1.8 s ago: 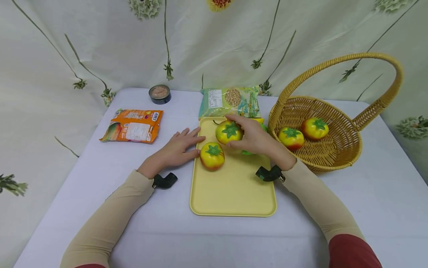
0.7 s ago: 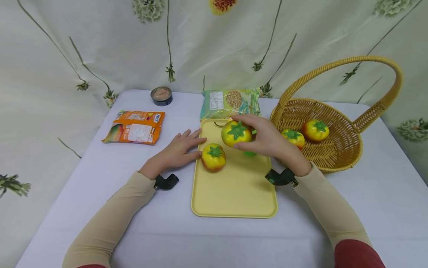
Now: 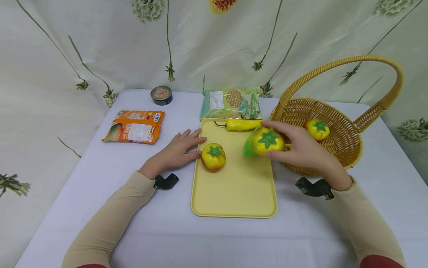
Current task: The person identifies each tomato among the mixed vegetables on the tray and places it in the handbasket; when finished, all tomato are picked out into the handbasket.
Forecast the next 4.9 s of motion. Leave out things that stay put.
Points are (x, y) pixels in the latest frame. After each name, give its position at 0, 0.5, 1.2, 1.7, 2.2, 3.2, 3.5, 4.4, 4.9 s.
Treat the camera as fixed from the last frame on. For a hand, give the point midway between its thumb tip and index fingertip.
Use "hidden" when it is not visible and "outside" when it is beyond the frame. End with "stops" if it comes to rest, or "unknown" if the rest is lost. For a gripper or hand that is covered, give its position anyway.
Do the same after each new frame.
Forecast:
yellow-red tomato with green top: (267, 142) (298, 145) (329, 142) (326, 144) (321, 148) (308, 148) (304, 149) (298, 151) (298, 151)
right hand: (253, 139) (285, 145) (317, 138) (316, 140) (310, 144) (295, 146) (291, 145) (288, 147) (288, 148)

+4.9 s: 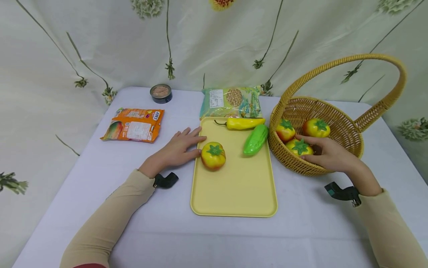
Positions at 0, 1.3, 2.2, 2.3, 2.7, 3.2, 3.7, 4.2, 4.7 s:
right hand: (289, 147) (289, 147) (289, 145) (289, 144) (290, 143) (291, 142) (292, 140) (288, 137) (259, 144)

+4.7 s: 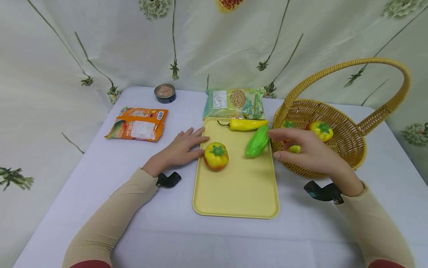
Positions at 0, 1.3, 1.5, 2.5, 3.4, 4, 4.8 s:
yellow-red tomato with green top: (216, 156) (216, 156) (216, 156) (216, 164) (215, 166) stops
right hand: (262, 145) (212, 151) (211, 151) (205, 162) (201, 164) stops

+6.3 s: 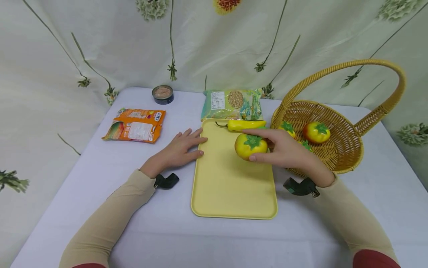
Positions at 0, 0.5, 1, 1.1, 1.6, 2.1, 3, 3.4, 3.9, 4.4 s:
yellow-red tomato with green top: (251, 146) (284, 141) (315, 136) (319, 135) (325, 137) (328, 142) (322, 141) (318, 142) stops
right hand: (238, 145) (270, 140) (302, 133) (307, 132) (313, 132) (314, 137) (307, 137) (304, 138) (307, 143) (307, 142)

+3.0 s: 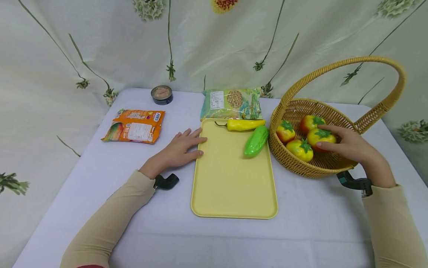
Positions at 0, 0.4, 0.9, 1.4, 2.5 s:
yellow-red tomato with green top: (322, 140) (318, 141) (320, 144) (319, 143) (313, 139)

